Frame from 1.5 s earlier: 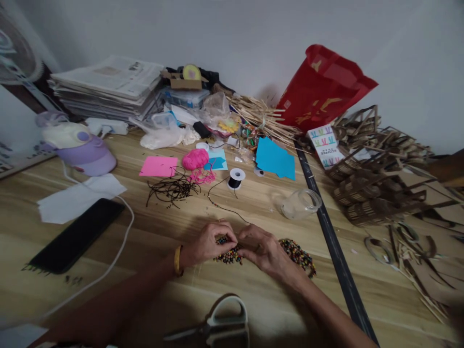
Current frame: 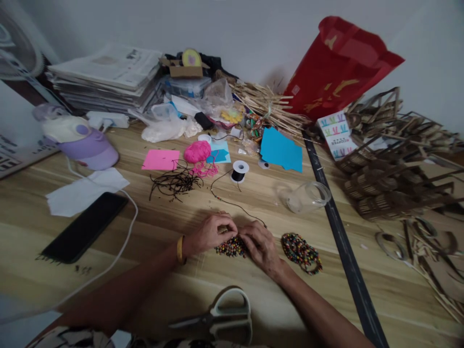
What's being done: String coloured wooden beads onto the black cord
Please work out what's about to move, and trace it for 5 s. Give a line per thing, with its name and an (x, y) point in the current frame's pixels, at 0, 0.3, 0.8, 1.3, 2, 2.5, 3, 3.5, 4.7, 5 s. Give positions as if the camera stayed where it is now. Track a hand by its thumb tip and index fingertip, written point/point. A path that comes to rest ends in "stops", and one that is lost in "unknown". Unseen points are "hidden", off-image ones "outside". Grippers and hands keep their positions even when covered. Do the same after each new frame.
left hand: (236, 232)/(236, 236) (240, 242)/(240, 243) (240, 245)/(239, 246) (240, 244)/(238, 244) (240, 239)/(239, 243) (237, 231)/(238, 230) stops

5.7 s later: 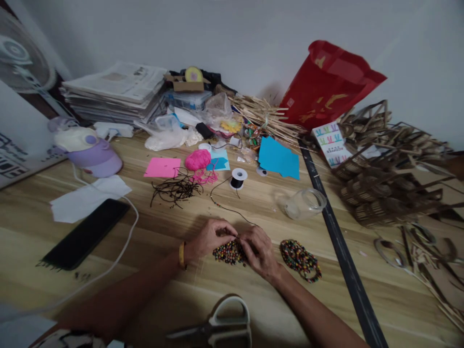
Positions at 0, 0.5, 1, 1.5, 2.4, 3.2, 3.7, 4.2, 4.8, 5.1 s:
left hand: (234, 237)/(237, 237) (234, 238)/(238, 238) (235, 239)/(238, 238) (236, 239)/(236, 238) (237, 239)/(236, 241) (237, 234)/(234, 236) (222, 209)/(225, 213) (214, 206)/(220, 208) (217, 203)/(217, 206) (228, 200)/(229, 202)
right hand: (243, 242)/(238, 242) (242, 242)/(239, 244) (242, 243)/(238, 244) (240, 244)/(240, 243) (241, 244)/(237, 242) (241, 241)/(240, 239) (255, 226)/(254, 228) (267, 223)/(266, 228) (270, 222)/(270, 227) (272, 220)/(272, 225)

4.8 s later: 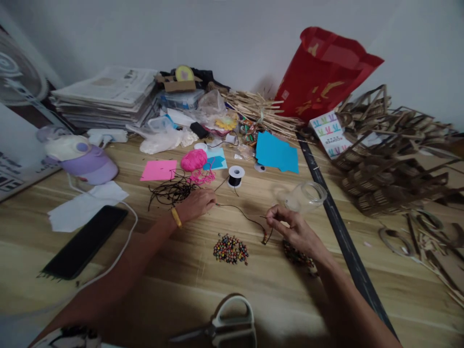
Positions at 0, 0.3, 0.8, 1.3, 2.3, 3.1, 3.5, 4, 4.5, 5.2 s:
black cord with threaded beads: (244, 214) (249, 214) (239, 203) (238, 197) (236, 229) (244, 227) (245, 229) (245, 229) (245, 230) (267, 239)
left hand: (215, 202)/(215, 205) (225, 198)/(227, 201) (228, 190)/(226, 192) (214, 178)/(213, 181) unknown
right hand: (268, 219)/(269, 224) (271, 217)/(271, 221) (244, 209)/(243, 215) (249, 217)/(251, 220) (266, 259)/(266, 263) (268, 247)/(270, 251) (268, 241)/(264, 245) (274, 256)/(270, 257) (278, 257)/(275, 258) (288, 247)/(288, 251)

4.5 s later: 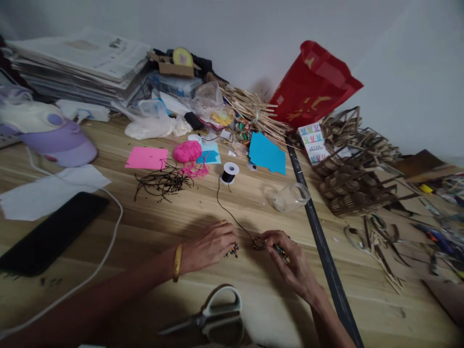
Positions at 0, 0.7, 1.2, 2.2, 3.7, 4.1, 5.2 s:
black cord with threaded beads: (239, 224) (258, 233) (246, 232) (235, 217) stops
left hand: (236, 245)/(238, 248) (257, 229)/(254, 232) (234, 217)/(231, 221) (217, 228)/(216, 233) (223, 228)/(222, 233) (222, 229)/(222, 232) (229, 245)/(231, 247)
right hand: (269, 249)/(267, 250) (278, 241)/(276, 244) (279, 247)/(279, 254) (242, 247)/(239, 245) (248, 229)/(246, 236) (243, 227)/(243, 232) (247, 233)/(243, 236)

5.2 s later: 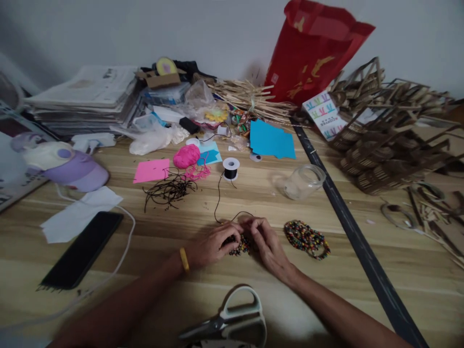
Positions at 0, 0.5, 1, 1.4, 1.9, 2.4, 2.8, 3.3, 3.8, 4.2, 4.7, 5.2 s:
small wooden bead: hidden hidden (237, 233) (235, 229) (236, 234) (236, 234) (241, 231) (246, 228) (241, 229) stops
left hand: (239, 244)/(240, 246) (240, 247)/(240, 249) (236, 234)/(238, 236) (234, 229)/(236, 231) (236, 236)/(236, 235) (236, 239)/(236, 237) (240, 234)/(240, 233) (245, 230)/(246, 230) (241, 230)/(241, 230) stops
right hand: (254, 230)/(252, 233) (248, 235)/(246, 241) (249, 233)/(248, 238) (253, 231)/(251, 236) (249, 236)/(249, 242) (250, 237)/(249, 243) (249, 230)/(249, 237) (254, 234)/(251, 235) (252, 234)/(248, 235) stops

